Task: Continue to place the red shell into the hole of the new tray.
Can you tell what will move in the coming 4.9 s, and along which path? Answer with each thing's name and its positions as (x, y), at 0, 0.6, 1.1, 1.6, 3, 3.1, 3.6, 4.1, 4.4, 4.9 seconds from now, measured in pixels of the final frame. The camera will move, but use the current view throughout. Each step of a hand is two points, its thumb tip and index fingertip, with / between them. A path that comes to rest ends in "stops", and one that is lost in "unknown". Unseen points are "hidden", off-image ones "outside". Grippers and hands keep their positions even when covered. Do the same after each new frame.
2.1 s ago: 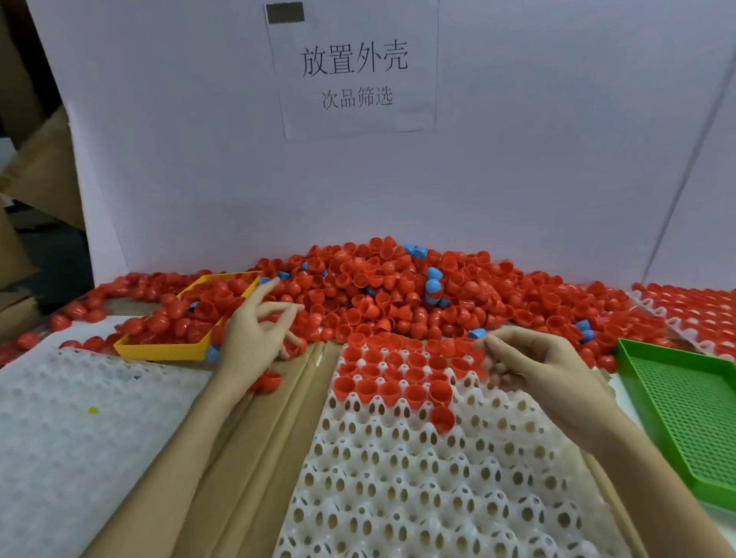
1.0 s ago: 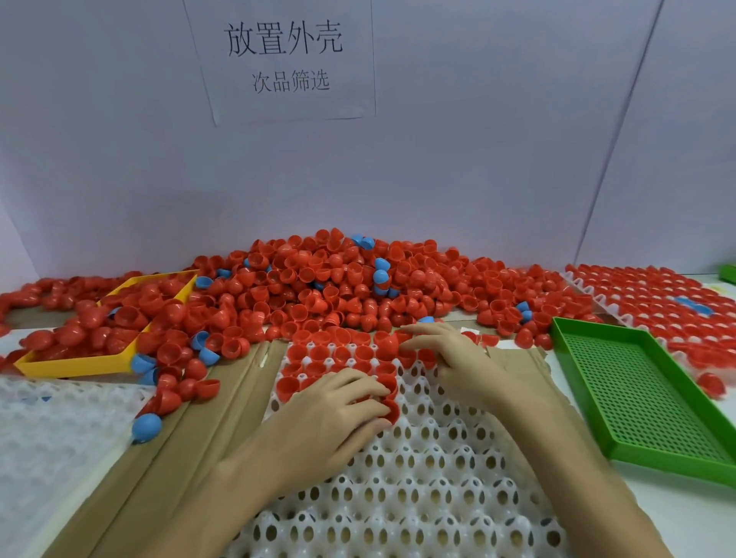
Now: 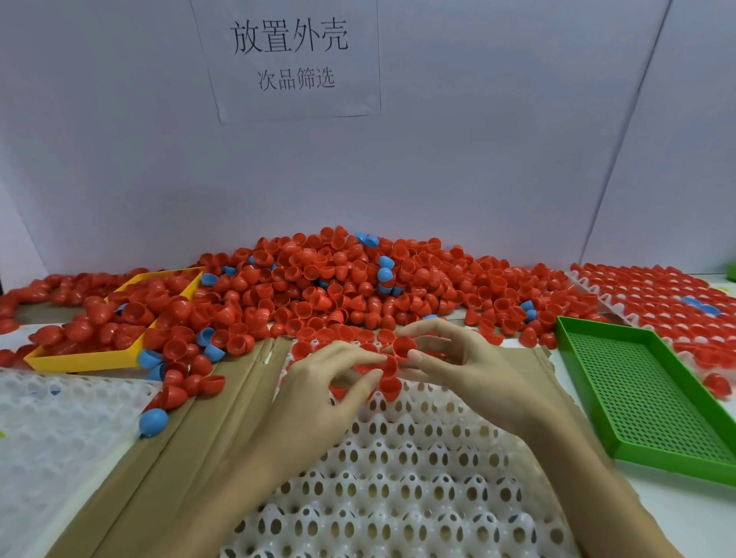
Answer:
red plastic shell: (388, 366) (414, 372) (398, 379) (419, 378) hidden hidden hidden hidden hidden hidden
red plastic shell: hidden hidden hidden hidden (472, 323) (473, 323) (461, 308) (383, 358) (376, 369) (435, 343)
left hand: (377, 372)/(387, 357) (393, 394)/(398, 342) (346, 369)/(353, 347) (354, 378)/(366, 359) (349, 381)/(361, 353) (347, 381)/(359, 354) (360, 376)/(368, 362) (379, 362)/(376, 346) (374, 372)/(371, 358) (399, 385)/(396, 359)
right hand: (409, 354)/(399, 338) (419, 367)/(399, 345) (410, 375)/(404, 373) (421, 369)/(415, 363) (474, 319)/(475, 320) (477, 320)/(477, 323) (467, 316)/(457, 308) (397, 371)/(385, 364) (427, 334)/(412, 321) (432, 343)/(420, 339)

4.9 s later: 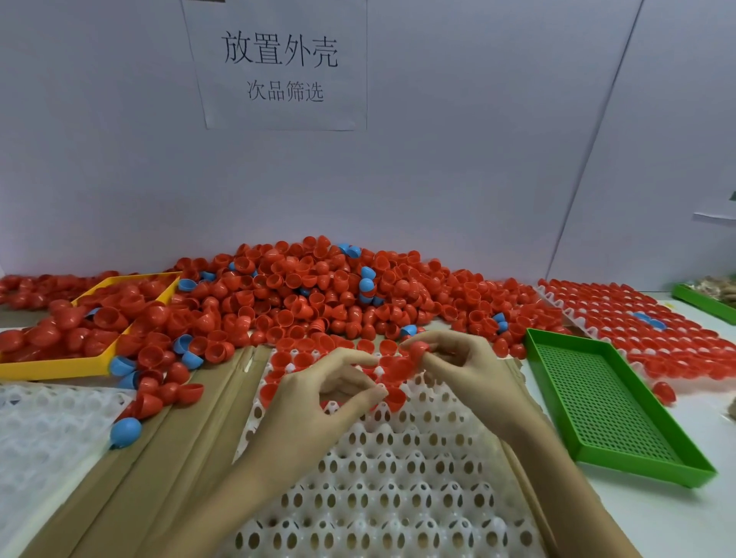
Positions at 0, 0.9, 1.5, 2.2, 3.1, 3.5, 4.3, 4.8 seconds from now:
red plastic shell: (416, 352) (416, 397) stops
red plastic shell: hidden hidden hidden (447, 335) (439, 389) (442, 397) stops
red plastic shell: hidden hidden hidden hidden hidden hidden (392, 307) (409, 306)
left hand: (383, 392)/(381, 367) (347, 363)/(354, 379) (334, 364)/(337, 379) (336, 379)/(334, 387) (299, 373)/(283, 364) (294, 355)/(277, 351) (300, 356)/(284, 356) (329, 363)/(330, 358)
right hand: (414, 352)/(402, 349) (410, 391)/(412, 387) (470, 362)/(450, 353) (457, 331)/(452, 321) (435, 378)/(431, 378) (460, 338)/(455, 324) (389, 315)/(395, 298) (403, 314)/(396, 307)

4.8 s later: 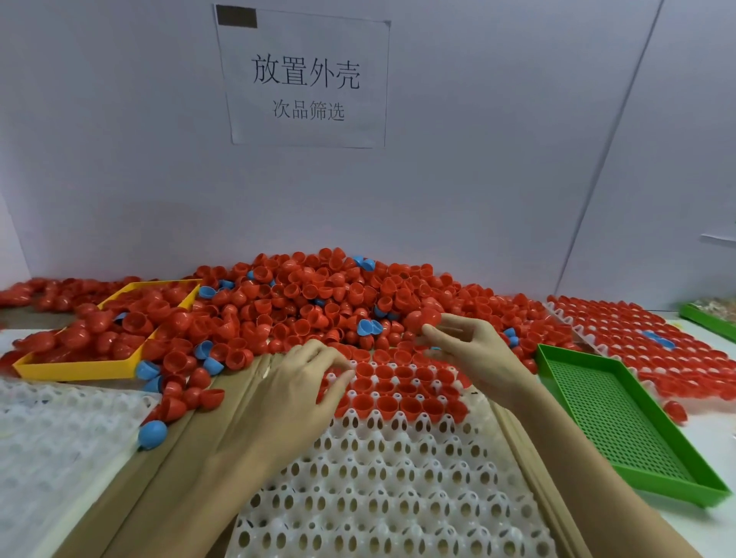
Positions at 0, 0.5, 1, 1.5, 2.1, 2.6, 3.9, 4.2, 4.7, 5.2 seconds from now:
red plastic shell: (428, 319) (405, 386) (404, 408) (474, 378) (481, 406) stops
red plastic shell: hidden hidden hidden hidden hidden hidden (419, 377) (383, 370) (385, 372) (382, 378)
red plastic shell: hidden hidden hidden hidden hidden hidden (416, 350) (420, 365) (415, 377) (403, 389)
left hand: (352, 372)/(351, 368) (390, 394)/(399, 366) (378, 400)/(392, 396) (331, 365)/(328, 340) (319, 370)/(318, 357) (299, 356)/(309, 353) (422, 391)/(423, 341) (379, 382)/(382, 328) (375, 377)/(386, 386) (392, 373)/(406, 372)
right hand: (423, 327)/(415, 320) (403, 375)/(378, 365) (401, 399)/(392, 391) (472, 370)/(466, 362) (470, 400)/(472, 402) (474, 348)/(470, 380) (416, 386)/(408, 365) (428, 368)/(412, 355) (420, 372)/(399, 365) (398, 402)/(381, 368)

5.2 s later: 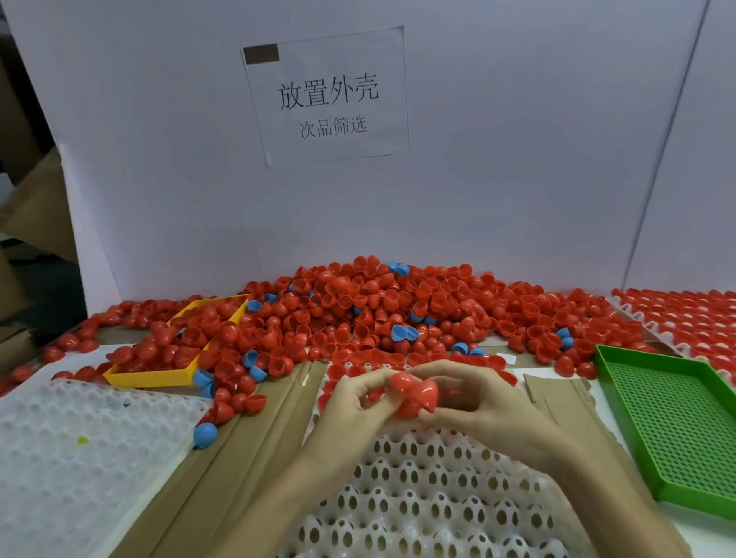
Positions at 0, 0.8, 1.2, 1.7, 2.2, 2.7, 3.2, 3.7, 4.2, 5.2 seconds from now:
red plastic shell: (403, 384) (342, 348) (420, 381) (352, 356) (334, 416) (314, 447) stops
red plastic shell: (424, 396) (435, 362) (432, 376) hidden hidden hidden hidden hidden hidden hidden
left hand: (411, 379)/(427, 379) (338, 336)/(347, 329) (424, 396)/(423, 377) (338, 374)/(354, 360) (326, 414)/(339, 420) (312, 437)/(322, 437) (326, 416)/(329, 389) (318, 375)/(316, 379) (330, 366)/(319, 386) (355, 416)/(337, 415)
right hand: (419, 409)/(402, 375) (441, 369)/(428, 376) (429, 372)/(410, 395) (463, 349)/(435, 365) (486, 346)/(462, 360) (491, 346)/(466, 359) (533, 361)/(523, 383) (533, 352)/(528, 343) (473, 326)/(463, 322) (475, 350)/(462, 336)

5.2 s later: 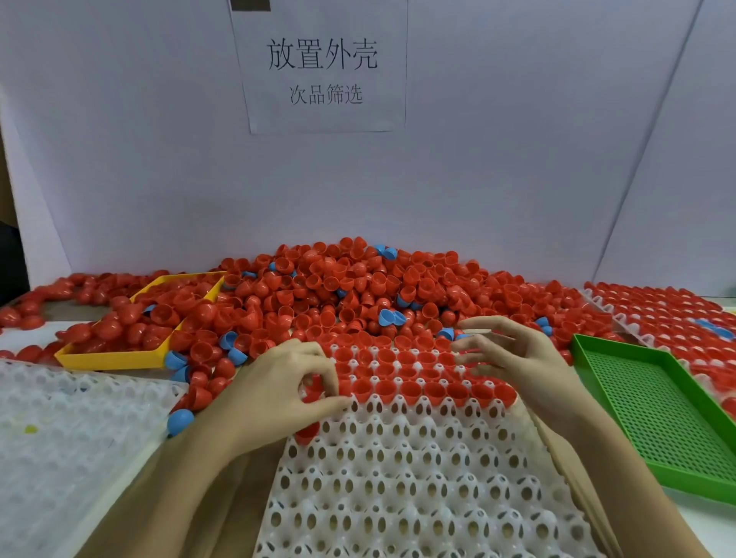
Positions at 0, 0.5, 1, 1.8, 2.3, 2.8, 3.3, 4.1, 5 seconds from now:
red plastic shell: (314, 385) (332, 428) (333, 431) (344, 430) stops
red plastic shell: hidden hidden hidden (496, 314) (457, 350) (436, 385) (360, 405) (401, 429) (401, 429)
left hand: (353, 402)/(332, 402) (354, 407)/(335, 405) (346, 417)/(341, 413) (351, 386)/(317, 411) (395, 391)/(410, 378) (421, 390)/(426, 363) (354, 389)/(360, 384) (338, 327)/(342, 323) (411, 360)/(417, 337)
right hand: (474, 336)/(462, 322) (508, 331)/(490, 326) (518, 338)/(501, 335) (499, 314)/(498, 307) (465, 336)/(442, 333) (438, 375)/(424, 380) (476, 345)/(455, 345) (497, 331)/(474, 331) (458, 374)/(440, 346)

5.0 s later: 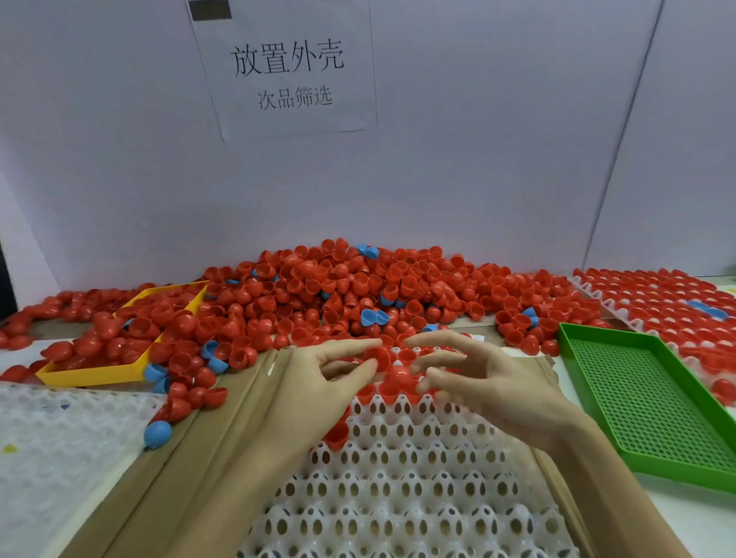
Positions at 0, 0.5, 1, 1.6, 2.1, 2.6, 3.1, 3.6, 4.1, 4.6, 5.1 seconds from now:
red plastic shell: (377, 359) (399, 378) (371, 406) (364, 434) stops
bunch of red plastic shells: hidden hidden hidden hidden hidden hidden (370, 335) (400, 351) (464, 295) hidden hidden
left hand: (377, 360)/(383, 336) (389, 379)/(405, 349) (363, 396)/(378, 385) (376, 418)/(382, 408) (327, 322)/(330, 315) (316, 302)/(327, 283) (384, 369)/(381, 314) (388, 373)/(399, 336) (362, 345)/(373, 327) (377, 365)/(385, 342) (369, 360)/(377, 342)
right hand: (425, 372)/(409, 344) (415, 377)/(404, 390) (431, 340)/(411, 332) (480, 316)/(455, 312) (492, 314)/(463, 312) (489, 314)/(464, 313) (466, 323)/(445, 320) (418, 357)/(400, 342) (466, 320)/(481, 288) (438, 346)/(425, 329) (440, 354)/(417, 351)

